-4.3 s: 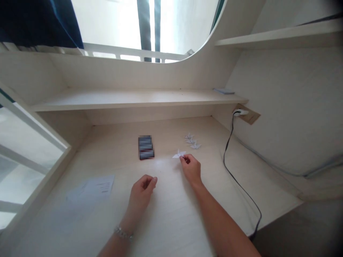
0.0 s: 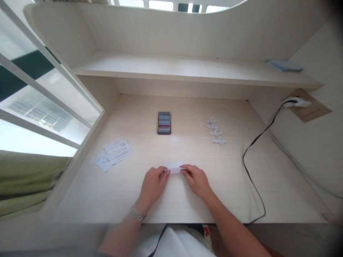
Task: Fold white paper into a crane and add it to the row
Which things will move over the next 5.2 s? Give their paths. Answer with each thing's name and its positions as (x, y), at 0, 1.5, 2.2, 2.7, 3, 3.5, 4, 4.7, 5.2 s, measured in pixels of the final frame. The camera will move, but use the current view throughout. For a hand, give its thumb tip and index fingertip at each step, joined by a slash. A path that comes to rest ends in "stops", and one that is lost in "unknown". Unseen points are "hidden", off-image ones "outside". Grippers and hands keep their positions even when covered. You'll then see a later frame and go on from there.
left hand: (169, 172)/(169, 172) (168, 167)/(163, 164) (168, 167)/(164, 165) (168, 166)/(163, 165) (168, 166)/(163, 165) (168, 166)/(164, 167) (169, 166)/(167, 166) (167, 171)/(165, 165) (177, 171)/(172, 164)
right hand: (183, 171)/(180, 168) (183, 165)/(185, 166) stops

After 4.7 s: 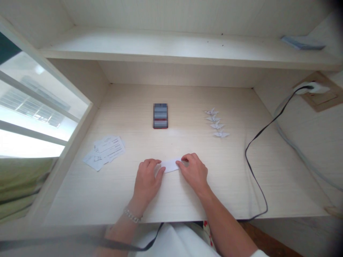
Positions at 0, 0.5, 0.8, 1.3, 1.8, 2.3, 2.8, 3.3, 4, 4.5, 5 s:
white paper sheet: (170, 166) (172, 163) (175, 165) (169, 173) (164, 159) (164, 163) (164, 162) (163, 160) (164, 152) (167, 148) (166, 148)
left hand: (163, 169)/(161, 163) (174, 169)/(168, 161) (171, 162)/(170, 163) (172, 163)/(172, 163) (163, 151)/(165, 151) (164, 153)/(165, 154) (164, 152)/(165, 152) (162, 150)/(162, 151) (161, 150)/(162, 149) (163, 152)/(165, 154) (164, 151)/(165, 153)
right hand: (180, 162)/(183, 161) (180, 162)/(183, 161) (180, 162)/(182, 160) (173, 162)/(173, 159) (165, 148)/(167, 146) (166, 150)/(167, 148) (167, 149)/(169, 147) (164, 150)/(168, 153) stops

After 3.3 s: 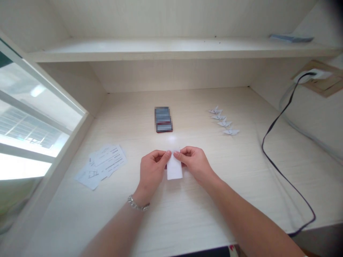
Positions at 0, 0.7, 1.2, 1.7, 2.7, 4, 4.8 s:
white paper sheet: (174, 166) (174, 156) (177, 151) (176, 151) (176, 151) (176, 148) (170, 146)
left hand: (171, 153)/(171, 155) (170, 153)/(171, 154) (173, 156)/(174, 159) (174, 155)/(174, 158) (174, 154)/(174, 159) (175, 159)/(175, 161) (170, 155)/(168, 157)
right hand: (174, 154)/(178, 158) (174, 155)/(180, 159) (174, 155)/(177, 159) (174, 154)/(179, 160) (174, 155)/(178, 161) (175, 153)/(180, 159) (179, 147)/(183, 153)

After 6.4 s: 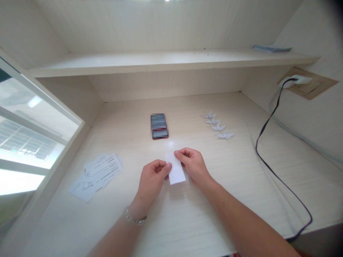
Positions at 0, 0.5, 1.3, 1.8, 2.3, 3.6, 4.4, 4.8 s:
white paper sheet: (175, 168) (170, 163) (170, 173) (163, 162) (176, 170) (167, 165) (168, 164) (166, 162)
left hand: (172, 165)/(172, 168) (166, 161)/(166, 162) (166, 161)/(165, 160) (155, 155)/(156, 155) (168, 172)/(169, 175) (166, 160)/(167, 161) (171, 159)/(171, 157) (169, 157)/(169, 158)
right hand: (175, 154)/(176, 158) (172, 158)/(174, 162) (174, 166)/(174, 169) (173, 159)/(173, 160) (179, 158)/(179, 160) (174, 154)/(173, 156) stops

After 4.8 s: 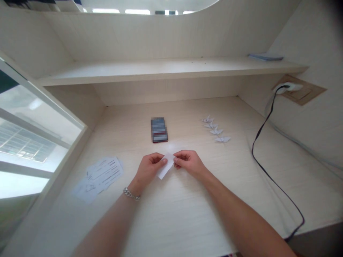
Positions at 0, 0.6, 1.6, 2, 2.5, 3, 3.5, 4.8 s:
white paper sheet: (166, 166) (165, 172) (168, 174) (168, 176) (166, 180) (165, 180) (163, 177) (163, 181)
left hand: (169, 161)/(169, 162) (169, 165)/(171, 161) (170, 166)/(173, 166) (171, 169)/(172, 167) (169, 174)/(172, 173) (165, 172)/(169, 168) (165, 169)/(167, 164) (169, 175)/(168, 172)
right hand: (174, 160)/(172, 159) (176, 165)/(174, 160) (176, 161)/(173, 162) (173, 168)/(172, 167) (171, 174)/(171, 173) (172, 175)/(171, 172) (172, 172)/(170, 169) (171, 174)/(169, 174)

